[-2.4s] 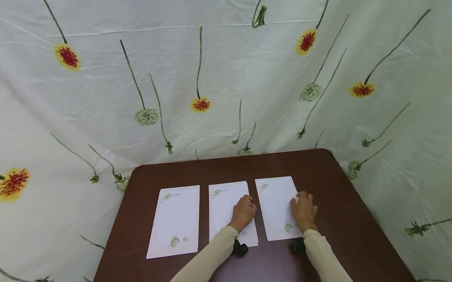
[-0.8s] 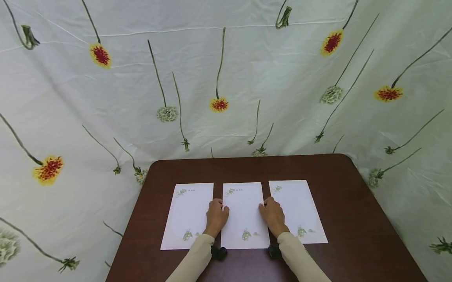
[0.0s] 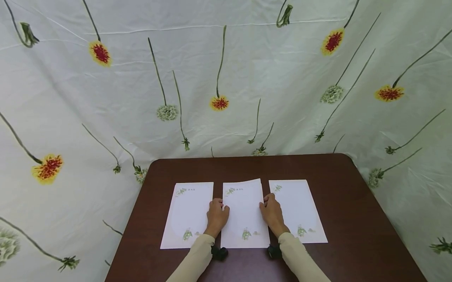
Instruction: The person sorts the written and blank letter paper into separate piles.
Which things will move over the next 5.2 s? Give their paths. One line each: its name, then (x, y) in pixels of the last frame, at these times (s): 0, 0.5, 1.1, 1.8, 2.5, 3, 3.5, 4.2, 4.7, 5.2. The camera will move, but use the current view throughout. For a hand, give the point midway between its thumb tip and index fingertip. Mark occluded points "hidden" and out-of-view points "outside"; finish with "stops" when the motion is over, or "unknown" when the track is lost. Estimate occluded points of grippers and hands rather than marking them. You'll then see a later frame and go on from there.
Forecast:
written floral letter paper: (244, 214) (243, 213) (242, 214) (241, 210) (214, 206) (197, 209) (189, 211) stops
left hand: (216, 203) (215, 201) (216, 199) (213, 201) (187, 197) (170, 200) (162, 201) (161, 205) (160, 206) (173, 201)
right hand: (254, 201) (253, 201) (253, 201) (250, 200) (226, 198) (209, 200) (202, 202) (202, 202) (202, 203) (207, 200)

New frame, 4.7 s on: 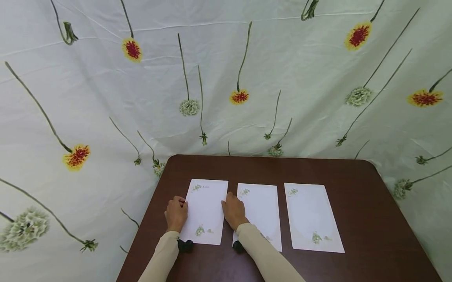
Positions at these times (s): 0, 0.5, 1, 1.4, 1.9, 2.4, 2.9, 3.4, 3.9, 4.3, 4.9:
blank floral letter paper: (259, 215) (259, 215) (259, 215) (259, 215) (259, 215) (259, 215) (260, 215) (259, 215) (262, 214) (272, 212) (294, 211)
left hand: (176, 201) (189, 197) (216, 199) (227, 200) (230, 203) (231, 202) (231, 200) (231, 202) (232, 201) (243, 201) (264, 202)
right hand: (216, 201) (222, 199) (249, 194) (266, 199) (269, 202) (268, 201) (267, 199) (266, 200) (271, 202) (281, 198) (305, 198)

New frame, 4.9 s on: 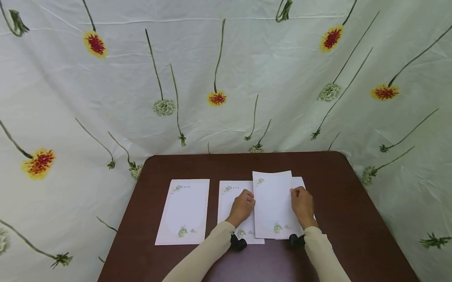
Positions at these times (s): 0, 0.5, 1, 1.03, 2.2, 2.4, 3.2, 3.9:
blank floral letter paper: (274, 204) (286, 207) stops
left hand: (245, 198) (258, 202) (261, 209) (260, 210) (245, 198) (234, 195) (210, 198) (212, 198)
right hand: (284, 191) (295, 193) (298, 193) (298, 194) (288, 195) (277, 194) (250, 199) (248, 200)

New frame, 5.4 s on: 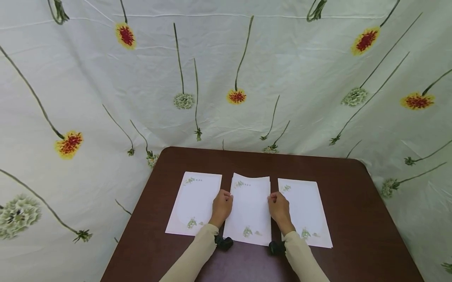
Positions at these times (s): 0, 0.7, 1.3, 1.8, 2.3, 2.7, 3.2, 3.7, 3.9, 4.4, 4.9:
written floral letter paper: (249, 208) (225, 201) (205, 200) (199, 202) stops
left hand: (222, 195) (200, 186) (175, 187) (171, 189) (169, 191) (169, 192) (181, 190) (207, 193) (215, 194) (220, 197) (221, 197)
right hand: (261, 196) (238, 189) (216, 188) (210, 190) unknown

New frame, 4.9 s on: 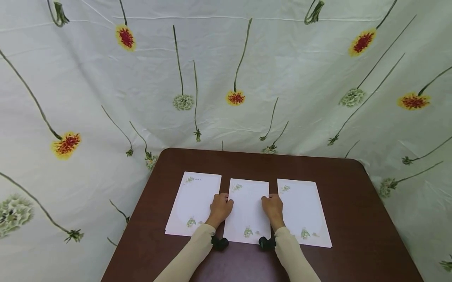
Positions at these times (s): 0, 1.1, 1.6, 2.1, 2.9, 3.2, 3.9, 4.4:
blank floral letter paper: (248, 211) (249, 210) (252, 207) (272, 204) (298, 211) stops
left hand: (220, 198) (222, 195) (224, 195) (243, 193) (268, 199) (271, 200) (273, 203) (272, 203)
right hand: (258, 197) (261, 195) (265, 191) (284, 187) (308, 194) (312, 194) stops

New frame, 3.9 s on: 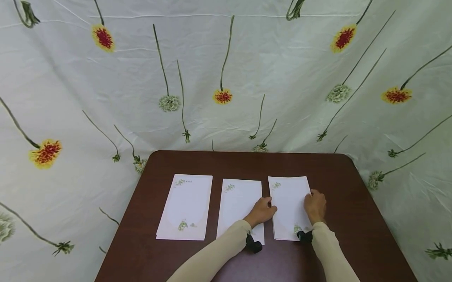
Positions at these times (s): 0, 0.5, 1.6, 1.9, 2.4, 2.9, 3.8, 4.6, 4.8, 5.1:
left hand: (264, 202) (263, 202) (221, 194) (214, 196) stops
right hand: (301, 193) (301, 194) (263, 190) (254, 194) (251, 197) (250, 197) stops

